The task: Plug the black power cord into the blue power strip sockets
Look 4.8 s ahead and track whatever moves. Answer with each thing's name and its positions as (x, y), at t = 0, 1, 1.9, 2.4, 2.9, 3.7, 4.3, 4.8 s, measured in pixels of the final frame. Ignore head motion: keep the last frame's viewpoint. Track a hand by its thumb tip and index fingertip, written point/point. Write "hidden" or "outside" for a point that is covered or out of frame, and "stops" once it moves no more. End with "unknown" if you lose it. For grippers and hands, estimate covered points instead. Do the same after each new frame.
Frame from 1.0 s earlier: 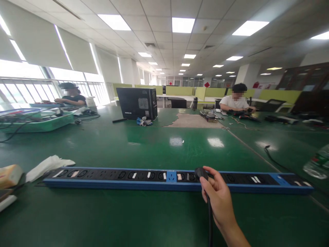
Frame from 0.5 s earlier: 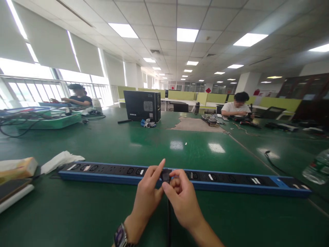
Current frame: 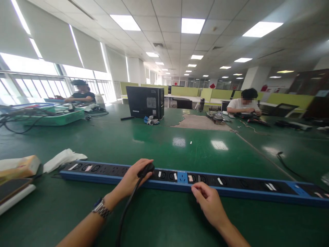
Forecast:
black power cord with plug: (148, 168) (158, 166) (189, 179) (216, 176) (192, 185) (156, 165) (182, 177) (215, 179)
left hand: (150, 171)/(153, 161) (163, 169)/(165, 160) (185, 185)/(189, 166) (188, 188)/(187, 172) (189, 187)/(191, 173) (160, 170)/(161, 160) (180, 182)/(184, 167) (185, 186)/(179, 163)
right hand: (191, 188)/(189, 192) (189, 190)/(190, 199) (184, 183)/(186, 175) (214, 177)/(211, 172) (198, 172)/(190, 167) (179, 200)/(183, 211) (182, 176)/(184, 172) (218, 177)/(217, 173)

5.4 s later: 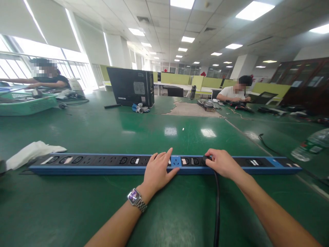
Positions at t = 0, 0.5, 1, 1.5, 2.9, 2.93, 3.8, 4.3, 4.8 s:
black power cord with plug: (208, 159) (149, 149) (141, 161) (141, 158) (179, 164) (180, 163) (209, 159) (194, 158) (139, 157)
left hand: (177, 168)/(172, 149) (153, 153)/(152, 142) (147, 161)/(146, 154) (145, 159)/(146, 151) (176, 164)/(181, 154) (176, 165)/(182, 155) (172, 170)/(166, 154) (182, 174)/(180, 153) (141, 160)/(141, 152)
right hand: (209, 159)/(207, 159) (193, 156)/(191, 155) (184, 177)/(181, 179) (181, 179)/(180, 183) (184, 160)/(182, 167) (185, 157)/(182, 163) (207, 158)/(202, 156) (193, 161)/(190, 154) (177, 187)/(174, 186)

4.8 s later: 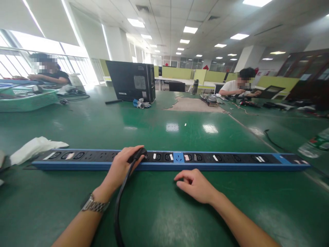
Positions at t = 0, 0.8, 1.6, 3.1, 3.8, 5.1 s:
black power cord with plug: (141, 153) (145, 154) (176, 154) (211, 155) (179, 159) (176, 155)
left hand: (142, 156)/(142, 148) (147, 157)/(148, 150) (178, 157)/(179, 150) (178, 168)/(172, 152) (177, 162)/(179, 149) (179, 157)/(180, 151)
right hand: (179, 182)/(176, 182) (177, 184)/(175, 186) (177, 181)/(177, 186) (210, 156)/(207, 152) (192, 159)/(187, 155) (183, 170)/(185, 180)

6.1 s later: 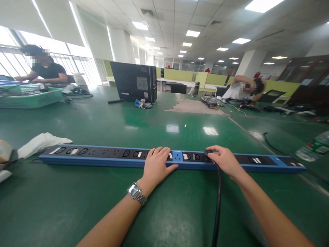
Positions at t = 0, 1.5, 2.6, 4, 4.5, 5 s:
black power cord with plug: (209, 153) (142, 151) (213, 156) (155, 153) (142, 151) (144, 151)
left hand: (176, 165)/(172, 151) (146, 153)/(146, 146) (173, 163)/(174, 151) (155, 155)/(157, 144) (147, 154)/(146, 145) (150, 153)/(148, 145)
right hand: (208, 155)/(205, 151) (166, 172)/(171, 182) (210, 156)/(210, 156) (172, 166)/(169, 166) (172, 177)/(176, 183) (172, 181)/(173, 185)

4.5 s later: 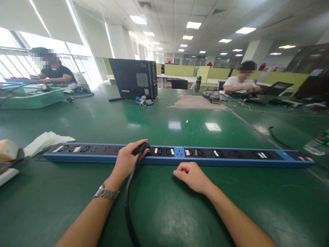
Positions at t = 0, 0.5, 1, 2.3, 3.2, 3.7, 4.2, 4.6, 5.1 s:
black power cord with plug: (143, 148) (145, 148) (145, 150) (183, 148) (192, 150) (137, 146) (145, 150) (176, 148) (180, 149)
left hand: (149, 150)/(147, 142) (151, 150)/(149, 142) (151, 153)/(150, 145) (165, 160)/(160, 145) (174, 164)/(170, 144) (141, 148)/(139, 142) (150, 153)/(149, 145) (178, 150)/(176, 143) (177, 161)/(176, 142)
right hand: (174, 173)/(178, 179) (174, 177)/(176, 181) (173, 176)/(175, 180) (182, 145)/(180, 145) (187, 153)/(187, 140) (174, 173)/(173, 178) (172, 177)/(171, 182) (176, 170)/(181, 181) (179, 148)/(179, 142)

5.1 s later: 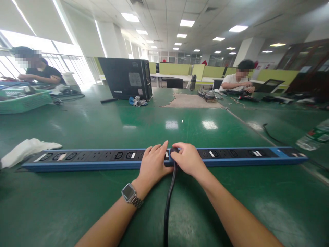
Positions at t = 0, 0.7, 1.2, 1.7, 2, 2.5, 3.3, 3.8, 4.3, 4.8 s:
black power cord with plug: (174, 152) (207, 153) (209, 141) (127, 154) (137, 157) (170, 155) (172, 158) (175, 158) (178, 154) (180, 154)
left hand: (173, 164)/(170, 144) (173, 167)/(171, 149) (203, 166)/(197, 140) (136, 155)/(134, 145) (139, 160)/(144, 148) (172, 157)/(174, 148) (171, 164)/(171, 150) (174, 167)/(168, 152) (180, 165)/(172, 150) (180, 167)/(171, 150)
right hand: (173, 151)/(173, 144) (207, 153)/(204, 149) (205, 146)/(205, 136) (196, 157)/(193, 156) (190, 164)/(188, 167) (191, 162)/(189, 167) (169, 153)/(170, 162) (173, 152)/(171, 158) (178, 150)/(177, 156) (174, 154)/(177, 155)

